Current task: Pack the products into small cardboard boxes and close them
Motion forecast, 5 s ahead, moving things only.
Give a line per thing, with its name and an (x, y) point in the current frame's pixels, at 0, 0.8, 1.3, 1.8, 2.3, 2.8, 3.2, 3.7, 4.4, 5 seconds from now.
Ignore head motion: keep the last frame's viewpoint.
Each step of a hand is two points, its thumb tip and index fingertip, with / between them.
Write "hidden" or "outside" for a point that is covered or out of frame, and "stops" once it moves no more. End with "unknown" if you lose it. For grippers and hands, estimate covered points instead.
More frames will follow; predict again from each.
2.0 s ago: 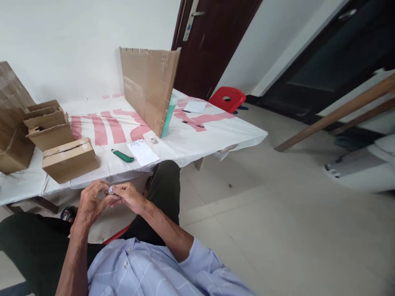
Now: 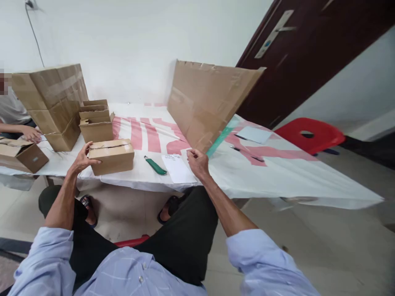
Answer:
small taped cardboard box: (112, 156) (117, 171) (120, 172) (125, 170) (126, 168) (129, 167) (131, 167) (132, 166) stops
small white sticker: hidden hidden (108, 182) (114, 178) (121, 173) (123, 174) (125, 174) (126, 173) (127, 174) hidden
left hand: (103, 162)/(95, 143) (110, 187)/(95, 160) (115, 195)/(98, 159) (126, 193)/(108, 163) (131, 184)/(116, 160) (132, 184)/(118, 160) (133, 182)/(119, 159) stops
right hand: (190, 152)/(185, 153) (119, 173)/(115, 168) (131, 164)/(129, 163) (135, 160)/(133, 159) (122, 175)/(118, 173) (125, 175)/(124, 178) (125, 174)/(125, 177) (127, 173)/(126, 176) (128, 173)/(127, 178) (127, 170)/(129, 175)

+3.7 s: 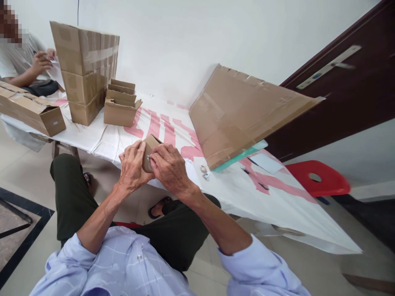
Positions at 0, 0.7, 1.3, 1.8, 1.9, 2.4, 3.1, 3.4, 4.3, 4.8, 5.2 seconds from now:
small taped cardboard box: (152, 153) (153, 153) (153, 154) (153, 153) (153, 154) (151, 154) (113, 135) (120, 133) stops
small white sticker: (149, 157) (149, 158) hidden hidden hidden (166, 152) (185, 155) (190, 155) (202, 157) (196, 150) (186, 154)
left hand: (154, 168)/(146, 142) (156, 170)/(148, 143) (154, 168)/(147, 144) (154, 168)/(147, 143) (154, 168)/(146, 143) (150, 171)/(143, 140) (109, 134)/(96, 119) (116, 145)/(110, 129) (187, 184)/(190, 175) (170, 177)/(171, 171) (170, 165)/(167, 163)
right hand: (152, 157)/(148, 160) (153, 157)/(148, 162) (152, 155)/(150, 160) (152, 155)/(147, 157) (153, 156)/(148, 159) (169, 146)/(169, 152) (185, 154)/(185, 156) (179, 160)/(178, 162) (203, 157)/(201, 159) (199, 148)/(197, 151) (187, 154)/(186, 156)

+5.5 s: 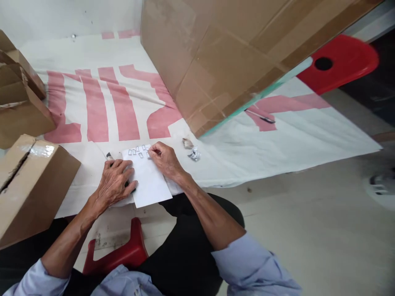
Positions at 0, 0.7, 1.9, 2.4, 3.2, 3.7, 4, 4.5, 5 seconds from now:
small white sticker: (149, 153) (144, 152) (151, 145) (145, 149) (145, 153) (190, 137) (185, 141) (162, 162) (155, 165)
left hand: (134, 180)/(133, 176) (135, 181)/(135, 175) (125, 175)/(126, 171) (131, 181)/(131, 179) (128, 167)/(130, 164) (132, 168)/(132, 167) (131, 165)/(133, 164) (166, 164)/(155, 164) (157, 169)/(148, 166)
right hand: (150, 152)/(150, 154) (146, 151)/(146, 155) (155, 144)/(149, 144) (148, 151)/(144, 153) (147, 150)/(148, 153) (193, 138)/(193, 141) (185, 142)/(186, 143) (164, 161)/(165, 163) (159, 165)/(158, 167)

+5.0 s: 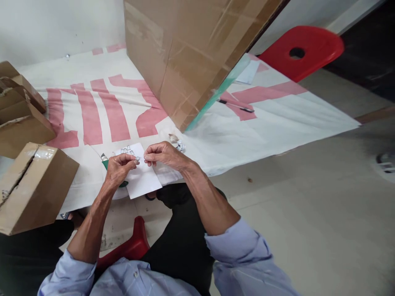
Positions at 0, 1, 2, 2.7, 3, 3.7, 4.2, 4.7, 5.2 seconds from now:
small white sticker: (141, 160) (133, 149) (140, 144) (137, 147) (138, 147) (138, 146) (140, 145) (137, 148) (133, 153)
left hand: (142, 162)/(136, 162) (130, 163)/(128, 164) (134, 166)/(133, 163) (137, 180)/(140, 178) (137, 180)/(141, 178) (137, 179)/(141, 178) (137, 182)/(141, 180) (136, 164)/(134, 158) (137, 156)/(134, 160)
right hand: (144, 159)/(145, 161) (135, 148)/(135, 153) (139, 145)/(140, 148) (140, 147)/(138, 145) (140, 147)/(139, 149) (140, 146)/(138, 148) (143, 144)/(141, 145) (135, 147)/(137, 147) (135, 153)/(135, 154)

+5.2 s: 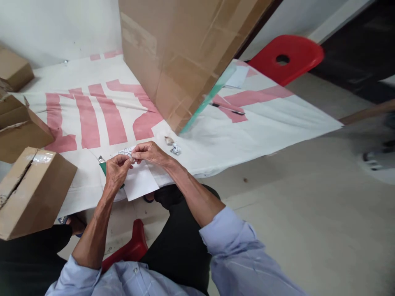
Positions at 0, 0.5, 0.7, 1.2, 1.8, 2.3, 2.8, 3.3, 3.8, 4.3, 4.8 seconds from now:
small taped cardboard box: (34, 191) (34, 191) (34, 191) (34, 191) (34, 191) (34, 191) (34, 191) (45, 200) (53, 209) (63, 222) (75, 231)
small white sticker: (131, 156) (172, 142) (173, 142) hidden hidden hidden hidden hidden hidden hidden hidden
left hand: (135, 159)/(133, 162) (126, 177)/(126, 178) (125, 178)/(125, 179) (126, 178)/(126, 179) (126, 179)/(127, 180) (129, 187)/(131, 187) (54, 222)/(50, 217) (36, 230)/outside (33, 254)/(14, 227) (46, 270)/(16, 241) (60, 279)/(51, 271)
right hand: (133, 156)/(133, 157) (176, 142)/(174, 145) (176, 142)/(174, 143) (174, 145)/(172, 147) (172, 141)/(171, 140) (168, 147)/(170, 148) (174, 143)/(175, 144) (173, 148)/(171, 150) (176, 148)/(174, 148) (163, 152)/(159, 149) (104, 219)/(98, 214)

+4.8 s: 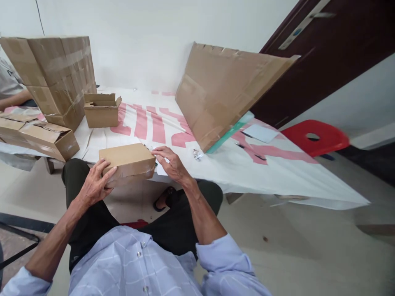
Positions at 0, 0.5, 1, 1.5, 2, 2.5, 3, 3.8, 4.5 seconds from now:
left hand: (108, 185)/(117, 168) (107, 182)/(114, 160) (106, 182)/(107, 162) (107, 180)/(108, 165) (112, 183)/(112, 164) (115, 183)/(113, 161) (114, 188)/(120, 170) (113, 178)/(120, 165) (114, 173)/(121, 159)
right hand: (156, 156)/(149, 156) (147, 160)/(140, 155) (141, 161)/(134, 159) (138, 171)/(132, 169) (127, 170)/(127, 170) (129, 171)/(121, 171) (126, 178)/(123, 172) (139, 169)/(141, 167) (149, 165)/(156, 161)

